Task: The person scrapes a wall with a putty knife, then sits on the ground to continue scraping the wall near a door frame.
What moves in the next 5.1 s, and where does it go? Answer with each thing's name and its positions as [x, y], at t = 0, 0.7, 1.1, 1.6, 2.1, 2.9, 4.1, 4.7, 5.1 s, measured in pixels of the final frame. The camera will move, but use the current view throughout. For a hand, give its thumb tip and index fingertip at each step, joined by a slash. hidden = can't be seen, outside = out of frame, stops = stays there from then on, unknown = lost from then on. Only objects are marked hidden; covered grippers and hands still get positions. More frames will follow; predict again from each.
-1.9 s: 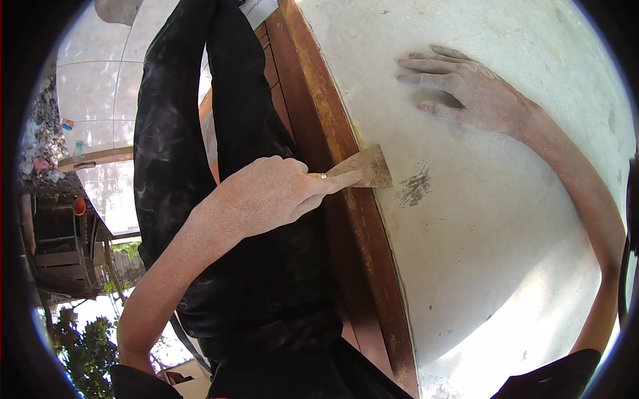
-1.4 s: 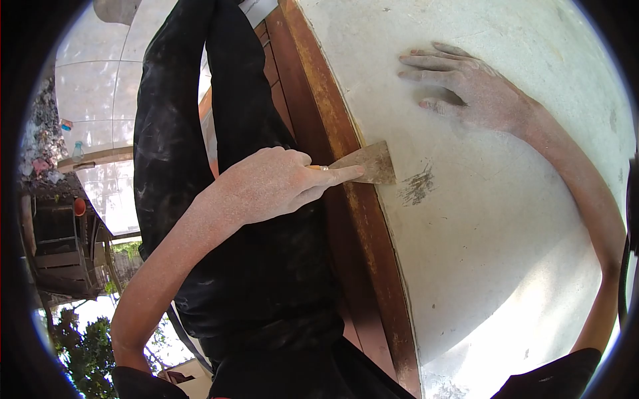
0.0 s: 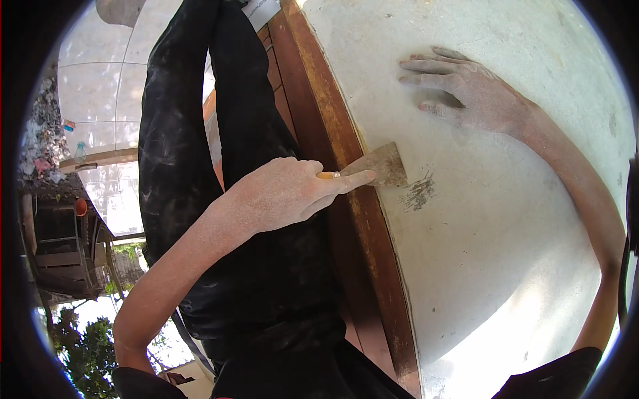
putty knife with yellow handle: [352, 171] [342, 183] [342, 183] [344, 178] [356, 175] [339, 190] [350, 185] [336, 196] [336, 196]
left hand: [328, 195]/[363, 174] [330, 210]/[362, 180] [324, 209]/[359, 183] [323, 205]/[357, 178] [327, 209]/[362, 179] [315, 225]/[344, 191] [320, 221]/[352, 188] [318, 225]/[352, 193] [318, 227]/[328, 213]

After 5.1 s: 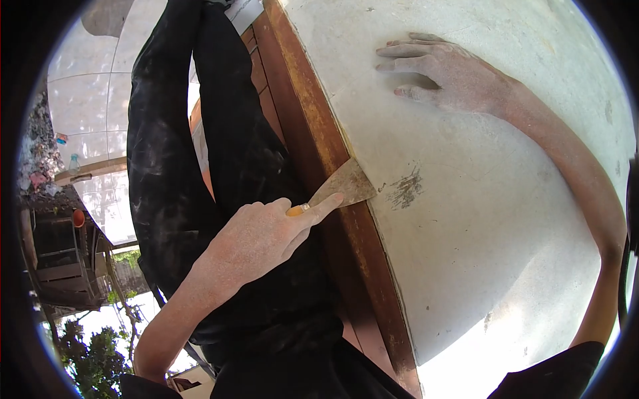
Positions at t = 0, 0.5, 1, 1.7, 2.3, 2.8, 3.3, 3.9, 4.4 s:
putty knife with yellow handle: [321, 197] [334, 184] [338, 186] [326, 190] [327, 186] [328, 188] [320, 197] stops
left hand: [305, 229]/[314, 214] [311, 220]/[335, 190] [315, 219]/[343, 189] [304, 222]/[333, 192] [307, 221]/[324, 195] [307, 220]/[326, 197] [303, 230]/[313, 210] [305, 226]/[311, 211] [307, 226]/[320, 207]

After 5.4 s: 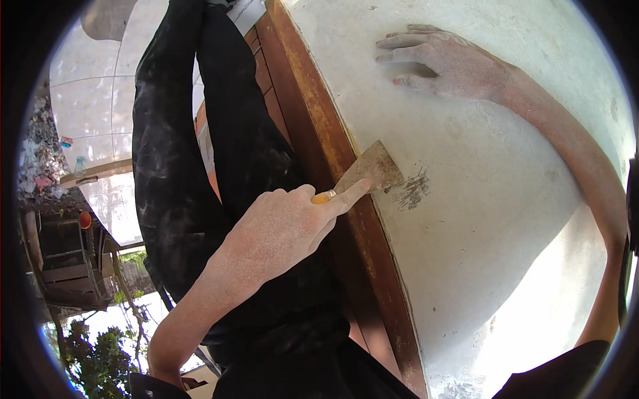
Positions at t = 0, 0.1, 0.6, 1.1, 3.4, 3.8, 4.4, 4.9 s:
putty knife with yellow handle: [346, 183] [336, 194] [324, 204] [331, 198] hidden [353, 208] [335, 222] [335, 217]
left hand: [326, 219]/[356, 180] [321, 228]/[350, 189] [309, 237]/[316, 222] [309, 231]/[335, 207] unknown

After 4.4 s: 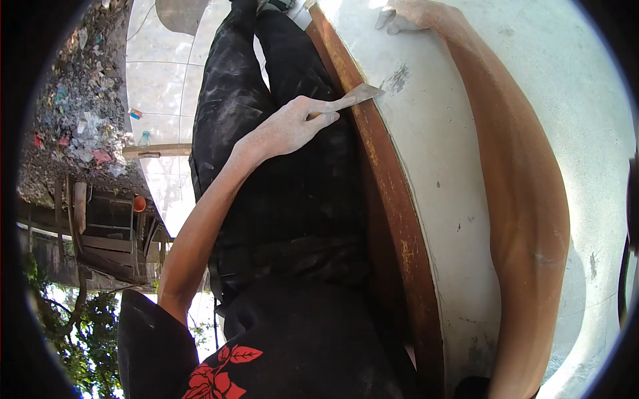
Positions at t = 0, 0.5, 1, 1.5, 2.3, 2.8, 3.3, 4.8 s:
putty knife with yellow handle: [343, 101] [343, 97] [354, 80] [348, 87] [358, 90] [363, 82] [368, 87] [389, 129]
left hand: [339, 113]/[343, 107] [341, 111]/[343, 104] [346, 92]/[343, 90] [340, 99]/[340, 95] [354, 103]/[347, 108] [361, 99]/[356, 102] [367, 100]/[362, 100] [380, 147]/[398, 124]
right hand: [388, 23]/[390, 18] [384, 30]/[386, 25] [382, 23]/[384, 29] [383, 31]/[386, 23] [382, 27]/[376, 14] [395, 31]/[386, 16] [389, 24]/[383, 11] [390, 198]/[406, 173]

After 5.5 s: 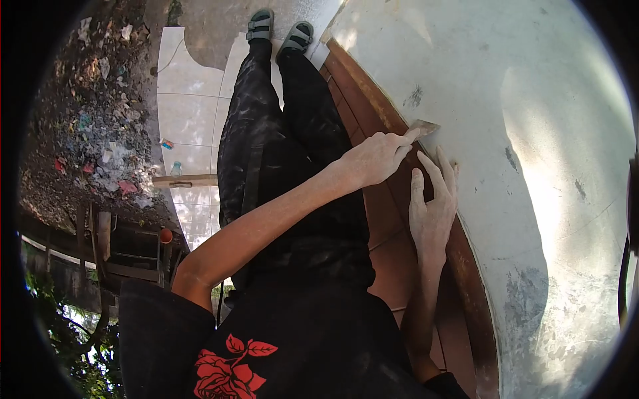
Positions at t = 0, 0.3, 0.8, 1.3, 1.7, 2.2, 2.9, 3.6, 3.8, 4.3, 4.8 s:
putty knife with yellow handle: [410, 135] [416, 125] [409, 114] [395, 95] [395, 93] [415, 123] [437, 143] [444, 148] [434, 144] [409, 109] [501, 206]
left hand: [406, 145]/[413, 132] [414, 136]/[420, 121] [407, 122]/[411, 110] [395, 104]/[397, 94] [395, 100]/[395, 109] [418, 133]/[418, 122] [440, 151]/[430, 159] [448, 157]/[438, 152] [441, 152]/[431, 150] [416, 115]/[406, 124] [492, 229]/[490, 208]
right hand: [416, 173]/[422, 154] [428, 176]/[434, 161] [430, 170]/[432, 156] [436, 170]/[435, 157] [441, 173]/[437, 160] [452, 179]/[450, 163] [488, 218]/[489, 199] [473, 236]/[492, 217] [461, 212]/[479, 190] [446, 185]/[465, 164] [517, 273]/[535, 257]

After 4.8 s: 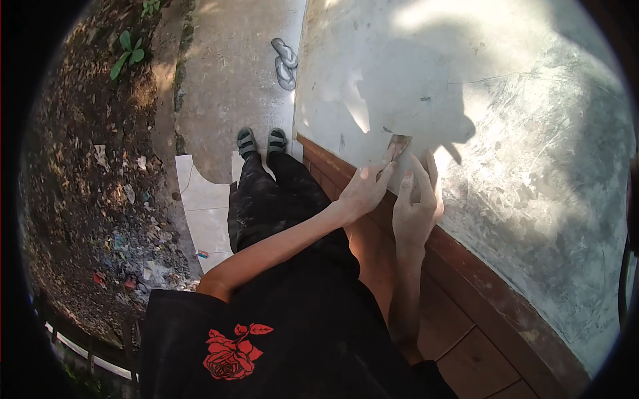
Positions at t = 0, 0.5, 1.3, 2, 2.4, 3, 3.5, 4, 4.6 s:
putty knife with yellow handle: [391, 157] [410, 171] [423, 139] [429, 134] [424, 148] [527, 238] [578, 302] [557, 371] [559, 367]
left hand: [391, 171]/[392, 165] [406, 184]/[407, 170] [418, 150]/[414, 136] [428, 156]/[412, 151] [422, 155]/[412, 149] [508, 254]/[527, 227] [525, 311]/[558, 293] unknown
right hand: [409, 175]/[412, 157] [464, 209]/[464, 190] [474, 234]/[478, 218] [466, 240]/[470, 225] [474, 228]/[479, 213] [489, 269]/[498, 253] [538, 331]/[551, 305] [541, 383]/[550, 370] [549, 375]/[557, 363]

